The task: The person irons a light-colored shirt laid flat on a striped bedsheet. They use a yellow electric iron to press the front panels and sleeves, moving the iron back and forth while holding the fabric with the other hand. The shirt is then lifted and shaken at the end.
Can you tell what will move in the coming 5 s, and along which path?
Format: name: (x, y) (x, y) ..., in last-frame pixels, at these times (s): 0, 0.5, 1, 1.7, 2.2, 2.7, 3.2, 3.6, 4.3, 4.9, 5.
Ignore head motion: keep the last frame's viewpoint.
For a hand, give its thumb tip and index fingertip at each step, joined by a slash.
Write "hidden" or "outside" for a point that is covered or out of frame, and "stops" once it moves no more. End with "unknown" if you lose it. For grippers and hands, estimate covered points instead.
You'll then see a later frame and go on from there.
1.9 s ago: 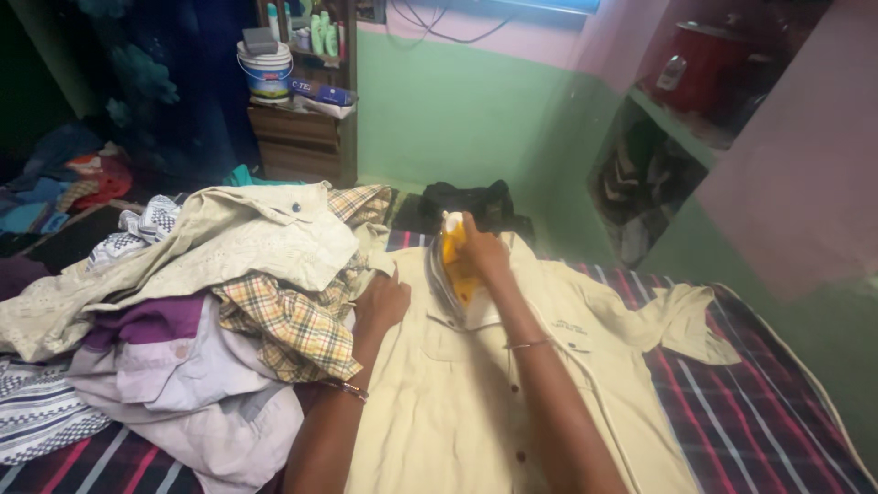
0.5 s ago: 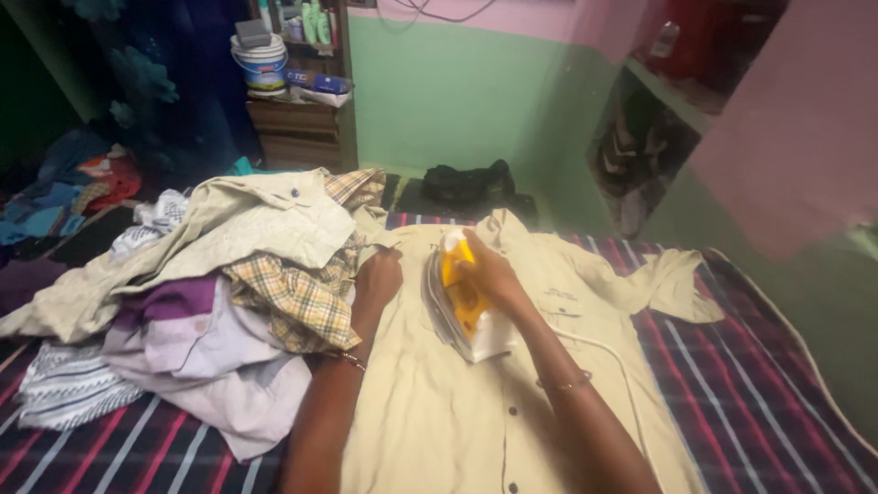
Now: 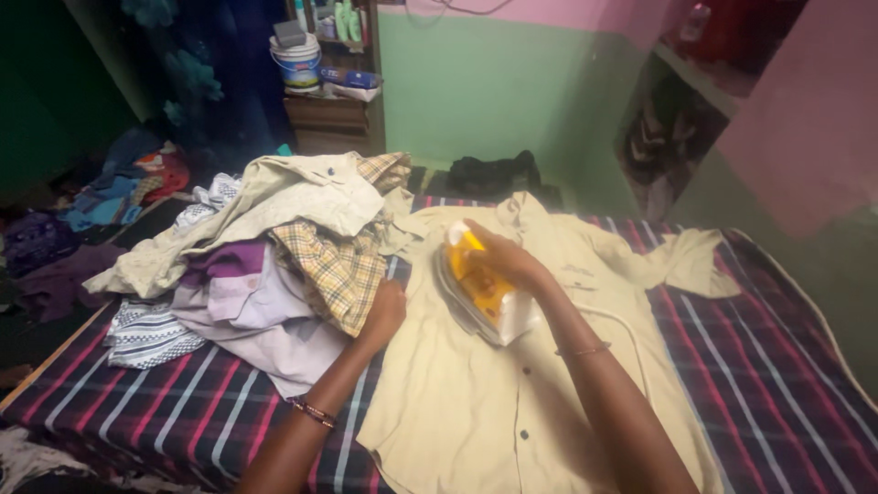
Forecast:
yellow electric iron: (484, 284) (474, 296) (465, 306) (465, 340) (462, 369) (461, 389) (457, 427) (457, 460) (590, 448) (619, 397) (602, 390)
left hand: (402, 292)/(398, 296) (400, 285)/(397, 289) (396, 285)/(391, 289) (384, 378)/(380, 372) (359, 409)/(360, 389) (348, 416)/(343, 402) (338, 420)/(335, 397) (348, 420)/(341, 396) (406, 431)/(405, 422) outside outside
right hand: (476, 256)/(472, 220) (463, 270)/(463, 229) (456, 279)/(452, 239) (454, 307)/(453, 262) (456, 344)/(437, 297) (453, 384)/(444, 341) (451, 419)/(461, 387) (441, 456)/(465, 429) (601, 443)/(611, 408) (618, 389)/(643, 381) (604, 381)/(629, 370)

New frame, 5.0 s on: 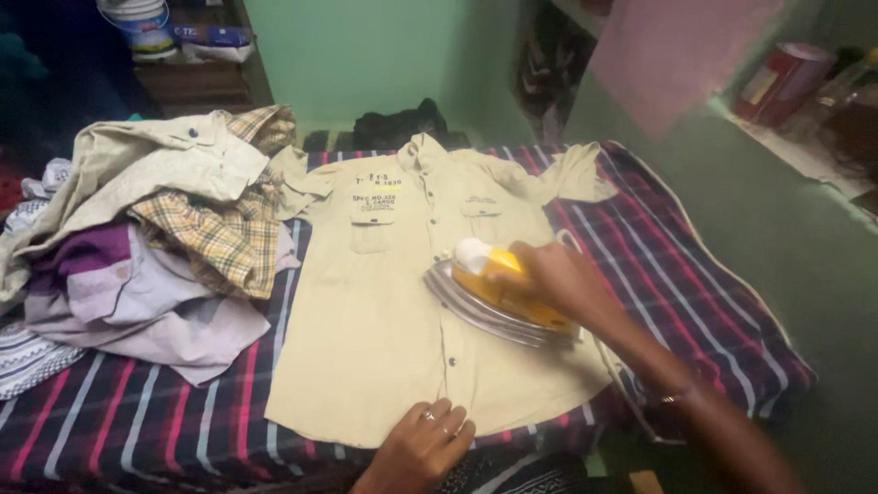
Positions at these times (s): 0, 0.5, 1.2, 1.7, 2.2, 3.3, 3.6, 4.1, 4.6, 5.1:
yellow electric iron: (499, 292) (543, 327) (540, 325) (550, 346) (540, 338) (560, 308) (543, 282) (581, 323) (564, 282) (552, 280)
left hand: (458, 450)/(468, 422) (491, 439)/(484, 425) (573, 408)/(571, 384) (549, 437)/(551, 433) (496, 443)/(489, 428) (523, 357)/(492, 314) (525, 362)/(491, 315) (527, 362)/(491, 317) (531, 363)/(510, 325) (551, 388)/(557, 372)
right hand: (498, 283)/(520, 269) (545, 317)/(547, 297) (541, 315)/(552, 296) (556, 339)/(560, 316) (540, 325)/(555, 305) (569, 296)/(565, 239) (546, 263)/(550, 216) (588, 298)/(591, 251) (564, 258)/(566, 210) (557, 253)/(560, 208)

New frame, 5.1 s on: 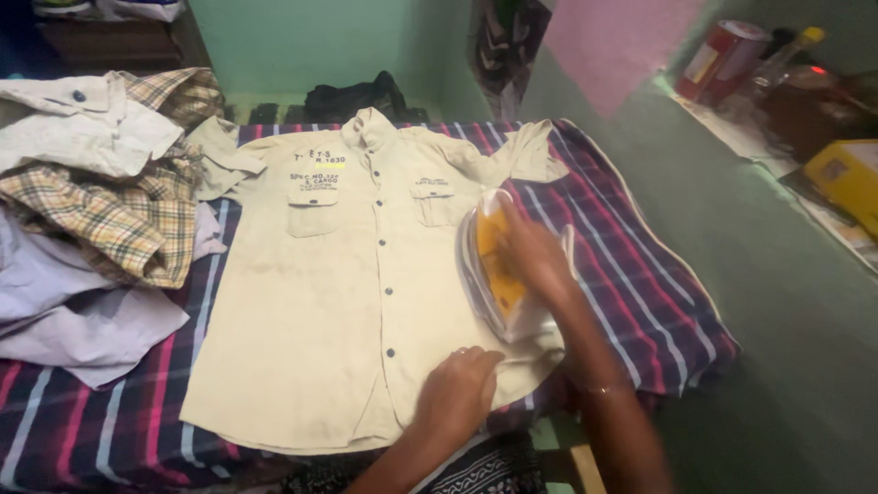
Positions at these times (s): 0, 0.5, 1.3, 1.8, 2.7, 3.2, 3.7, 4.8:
yellow electric iron: (498, 266) (497, 260) (497, 270) (503, 310) (491, 224) (471, 203) (472, 192) (494, 260)
left hand: (495, 374)/(501, 358) (525, 383)/(523, 374) (539, 423)/(529, 413) (448, 351)/(442, 336) (479, 376)/(435, 319) (480, 383)/(436, 324) (480, 384)/(437, 324) (469, 384)/(431, 332)
right hand: (503, 240)/(505, 194) (498, 237)/(501, 189) (497, 247)/(500, 199) (508, 293)/(512, 235) (495, 200)/(514, 161) (473, 177)/(482, 148) (472, 168)/(483, 142) (494, 230)/(507, 187)

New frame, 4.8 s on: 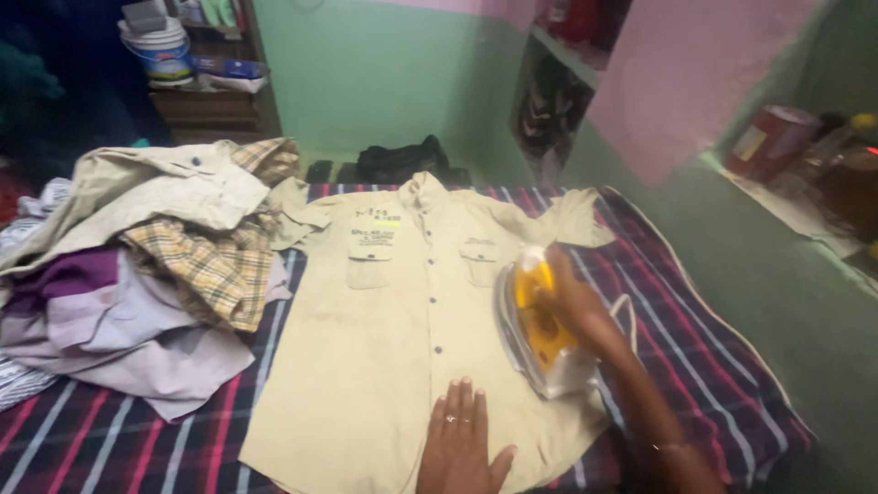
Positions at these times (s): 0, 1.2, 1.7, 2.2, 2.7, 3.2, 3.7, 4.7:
yellow electric iron: (540, 321) (539, 333) (527, 312) (532, 357) (542, 350) (490, 318) (406, 270) (395, 246)
left hand: (513, 447)/(476, 389) (539, 474)/(531, 457) (523, 475)/(527, 452) (523, 475)/(525, 454) (529, 476)/(532, 454) (497, 464)/(490, 433) (489, 440)/(481, 421) (354, 305)/(347, 286)
right hand: (541, 292)/(554, 251) (542, 313)/(552, 264) (525, 282)/(542, 245) (528, 325)/(540, 285) (542, 326)/(550, 282) (494, 290)/(499, 252) (405, 239)/(418, 210) (390, 213)/(407, 186)

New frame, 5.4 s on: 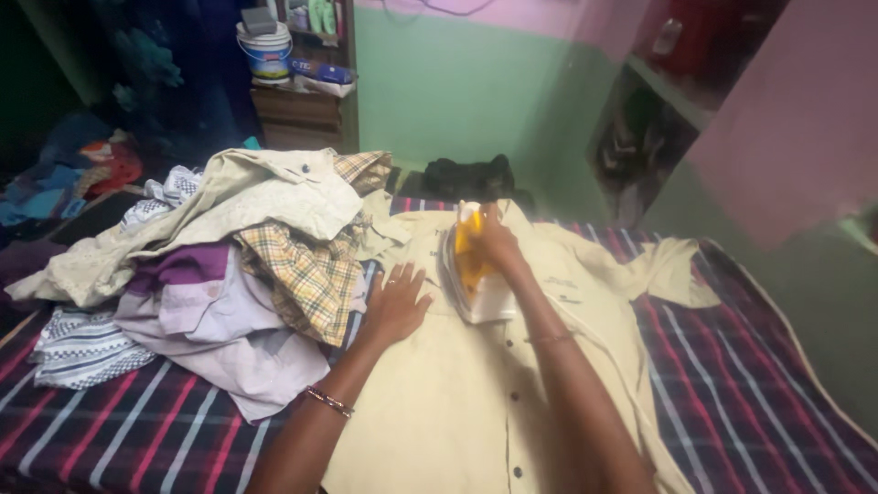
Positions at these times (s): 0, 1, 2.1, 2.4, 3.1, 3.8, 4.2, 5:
yellow electric iron: (473, 262) (468, 245) (473, 266) (463, 242) (461, 244) (455, 244) (465, 267) (460, 264)
left hand: (429, 297)/(419, 269) (419, 240)/(414, 219) (412, 242)/(413, 223) stops
right hand: (471, 233)/(486, 207) (464, 212)/(482, 189) (470, 237)/(487, 205) (460, 215)/(476, 189) (456, 217)/(471, 192) (451, 219)/(466, 190) (458, 239)/(474, 204) (453, 234)/(475, 201)

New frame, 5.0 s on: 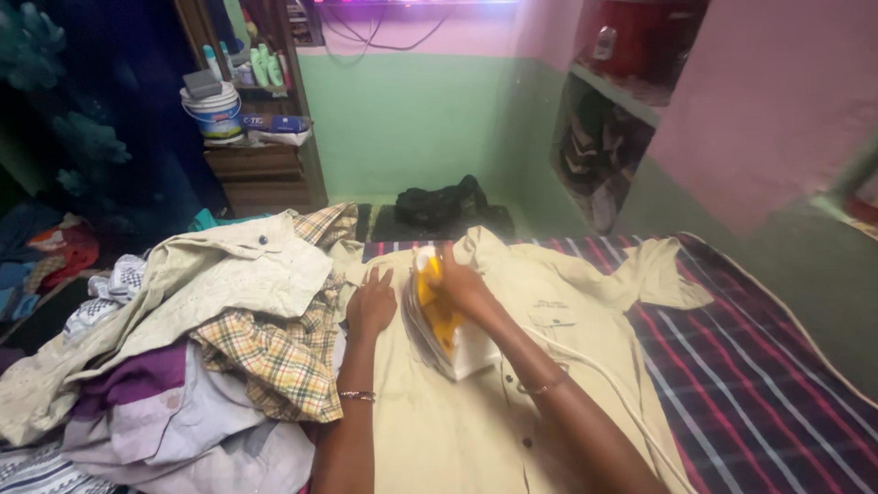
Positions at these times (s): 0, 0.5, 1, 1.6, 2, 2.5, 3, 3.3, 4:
yellow electric iron: (444, 312) (444, 329) (434, 308) (443, 382) (444, 395) (435, 405) (458, 469) (440, 457) outside
left hand: (388, 291)/(388, 271) (387, 292)/(389, 273) (379, 325)/(384, 300) (368, 393)/(356, 392) (355, 416)/(345, 414) outside outside outside outside
right hand: (431, 282)/(448, 244) (433, 300)/(445, 258) (422, 277)/(437, 251) (429, 356)/(432, 315) (431, 382)/(424, 323) (429, 384)/(412, 338) (446, 438)/(439, 376) (427, 437)/(408, 367) outside/(392, 437)

